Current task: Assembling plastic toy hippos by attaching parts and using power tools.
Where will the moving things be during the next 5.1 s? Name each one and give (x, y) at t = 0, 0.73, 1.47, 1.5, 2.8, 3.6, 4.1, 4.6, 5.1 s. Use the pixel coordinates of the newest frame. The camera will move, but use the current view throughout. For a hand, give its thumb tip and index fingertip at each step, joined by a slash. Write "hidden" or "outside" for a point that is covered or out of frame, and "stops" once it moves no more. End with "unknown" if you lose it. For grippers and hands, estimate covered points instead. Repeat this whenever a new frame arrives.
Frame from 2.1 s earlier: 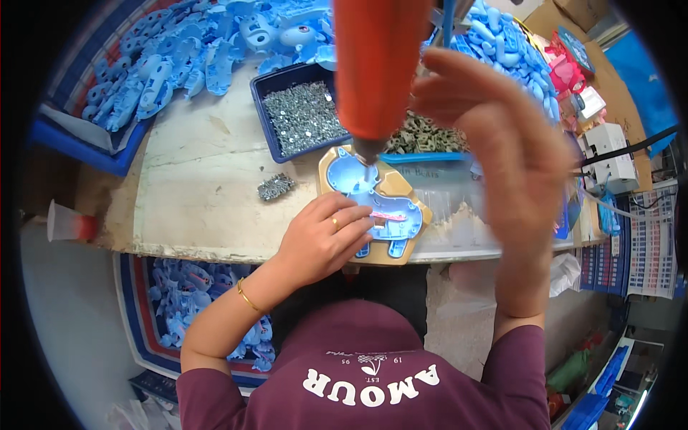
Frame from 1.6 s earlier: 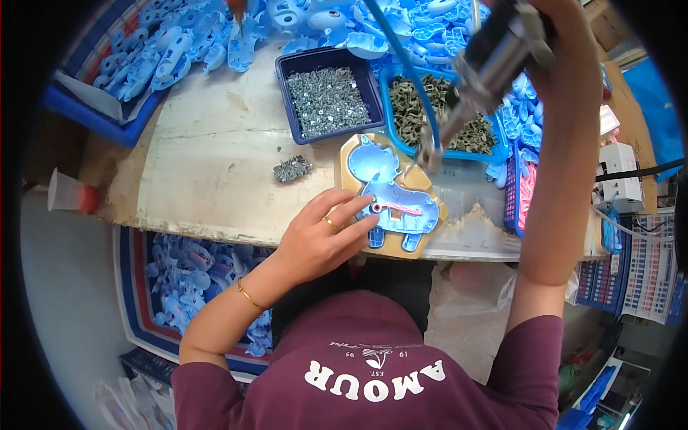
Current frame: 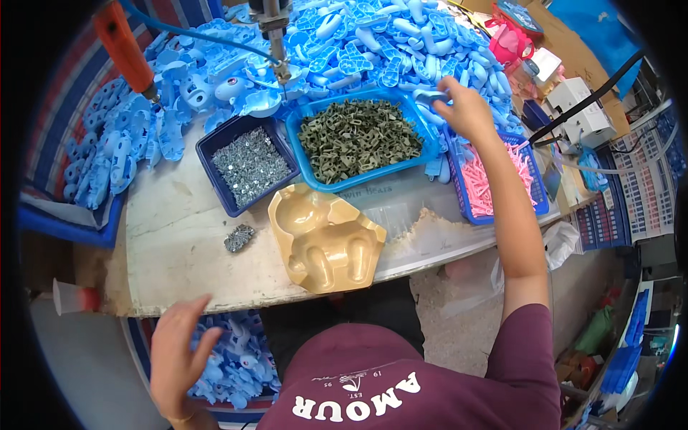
blue hippo body shell: hidden hidden hidden hidden (107, 211) (325, 232) (332, 236) stops
small blue hippo leg piece: (432, 98) (337, 247) (355, 252) (353, 255) (357, 273) stops
small blue hippo leg piece: hidden hidden (332, 226) (326, 240) (323, 278) stops
left hand: (213, 337)/(204, 301) (333, 283)/(342, 262) (360, 291)/(365, 271) (359, 297)/(366, 279) (79, 211)/(81, 207) (359, 278)/(366, 250) (335, 271)/(321, 226) stops
right hand: (427, 111)/(435, 98) (384, 59)/(396, 51) (345, 194)/(339, 181) (336, 217)/(333, 204) (326, 230)/(323, 223) (373, 222)/(364, 203) (372, 261)/(354, 225) (357, 156)/(354, 146) (375, 141)/(367, 140)

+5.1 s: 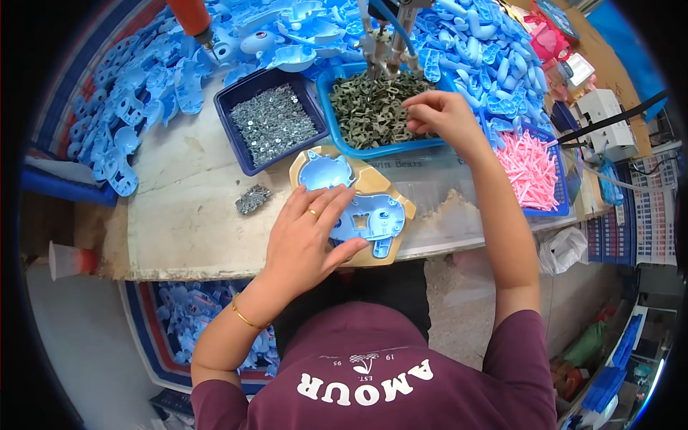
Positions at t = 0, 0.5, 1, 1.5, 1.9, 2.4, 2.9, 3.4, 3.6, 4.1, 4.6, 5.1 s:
orange electric screwdriver: (191, 16) (191, 16) (191, 16) (191, 16) (191, 16) (191, 16) (191, 16) (191, 16) (191, 16) (191, 16) (197, 53) (283, 41)
blue hippo body shell: (355, 204) (346, 199) (346, 199) (346, 199) (346, 199) (346, 199) (336, 195) (347, 201) (349, 203) (345, 204) (333, 212) (333, 212)
pink plastic lever: hidden hidden hidden (375, 213) (361, 215) (356, 221) (360, 218) (363, 217) (360, 214) (357, 213) (367, 214) (367, 214)
small olive-green plastic part: (410, 116) (355, 219) (340, 215) (350, 213) (349, 217) (349, 220) hidden hidden hidden hidden (339, 216) (339, 216)
left hand: (357, 239)/(349, 195) (341, 217)/(344, 208) (332, 216)/(339, 205) (341, 203)/(350, 200) (342, 209)/(349, 205) (313, 200)/(321, 191) (336, 243)/(339, 221) (339, 254)/(344, 221) (339, 253)/(344, 220) (342, 251)/(342, 220) (265, 160)/(262, 156) (284, 135)/(278, 130)
right hand: (411, 111)/(402, 109) (448, 181)/(442, 175) (503, 161)/(505, 161) (399, 214)/(396, 203) (373, 220)/(372, 212) (364, 225)/(361, 215) (352, 217)/(354, 213) (376, 221)/(379, 215) (376, 217)/(381, 213) (370, 216)/(371, 202) (163, 29)/outside (238, 49)/(250, 26)

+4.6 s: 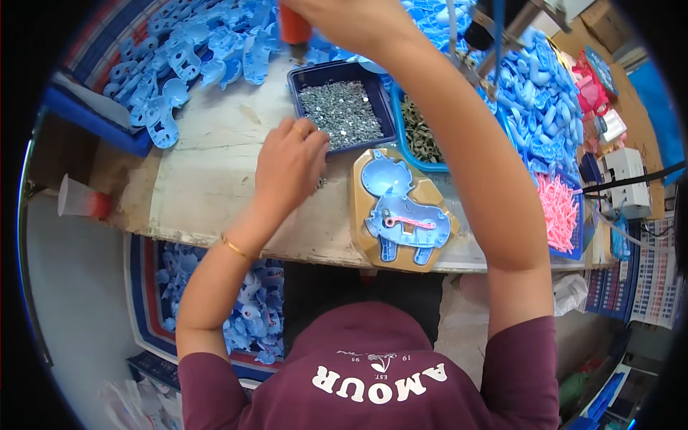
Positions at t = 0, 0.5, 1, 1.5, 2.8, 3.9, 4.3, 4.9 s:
orange electric screwdriver: (295, 24) (386, 42) (467, 70) (481, 96) (498, 122) (364, 2) outside outside
black and silver pneumatic screwdriver: (497, 30) (497, 30) hidden hidden hidden (486, 143) (529, 120) (461, 29)
blue hippo body shell: (400, 210) (400, 210) (400, 210) (400, 210) (416, 211) (408, 214) (410, 213) (258, 313)
pink plastic lever: (410, 221) (410, 221) (410, 221) (410, 221) (410, 221) (410, 221) (410, 221) (253, 307)
left hand: (329, 148)/(327, 143) (347, 129)/(341, 123) (393, 182)/(388, 172) (405, 207)/(401, 197) (409, 244)/(413, 227) (382, 251)/(395, 233) (387, 248)/(396, 233) (232, 338)/(231, 308)
right hand: outside (362, 36)/(366, 18) (393, 83)/(388, 60) (412, 120)/(401, 95) (453, 160)/(452, 127) (465, 99)/(488, 26) (554, 45)/(554, 22) (500, 100)/(485, 85)

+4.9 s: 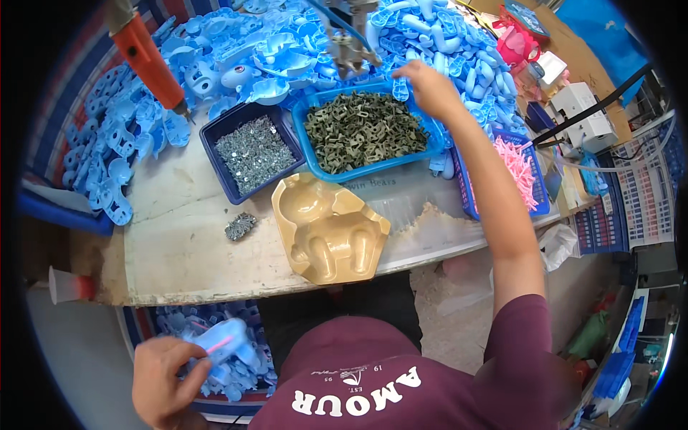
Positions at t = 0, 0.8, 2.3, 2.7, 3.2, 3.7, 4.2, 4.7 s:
blue hippo body shell: (114, 193) (114, 193) (114, 193) (114, 202) (201, 241) (308, 237) (324, 231) (335, 225)
small blue hippo leg piece: (401, 86) (366, 222) (362, 263) stops
left hand: (211, 375)/(203, 350) (358, 254)/(372, 225) (272, 274)/(274, 264) (136, 228)/(127, 221) (269, 277)/(264, 275) (318, 277)/(296, 228) (331, 268)/(317, 215) (353, 257)/(346, 215)
right hand: (410, 84)/(390, 75) (376, 205)/(358, 197) (321, 254)/(329, 227) (329, 242)/(333, 228) (259, 254)/(255, 238) (354, 226)/(341, 214) (372, 241)/(357, 205) (375, 254)/(358, 217)

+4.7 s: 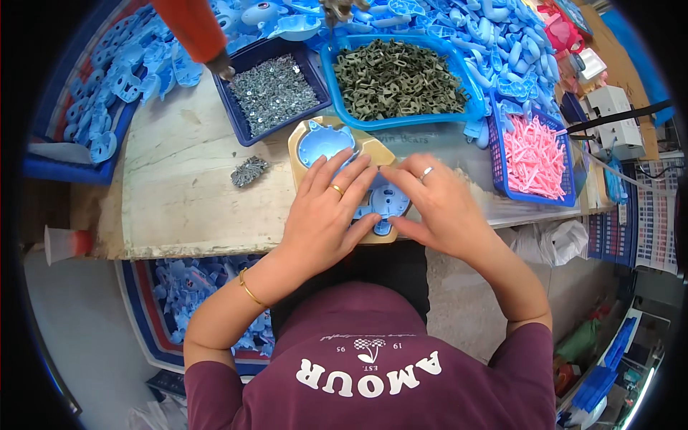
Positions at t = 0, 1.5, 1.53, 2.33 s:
small olive-green plastic part: hidden (413, 78) (414, 79) (362, 176)
left hand: (374, 217)/(372, 168) (371, 216)/(373, 170) (370, 216)/(373, 170) (358, 179)/(367, 168)
right hand: (398, 216)/(386, 172) (415, 85)/(408, 80) (419, 84)/(410, 80) (514, 144)/(521, 137)

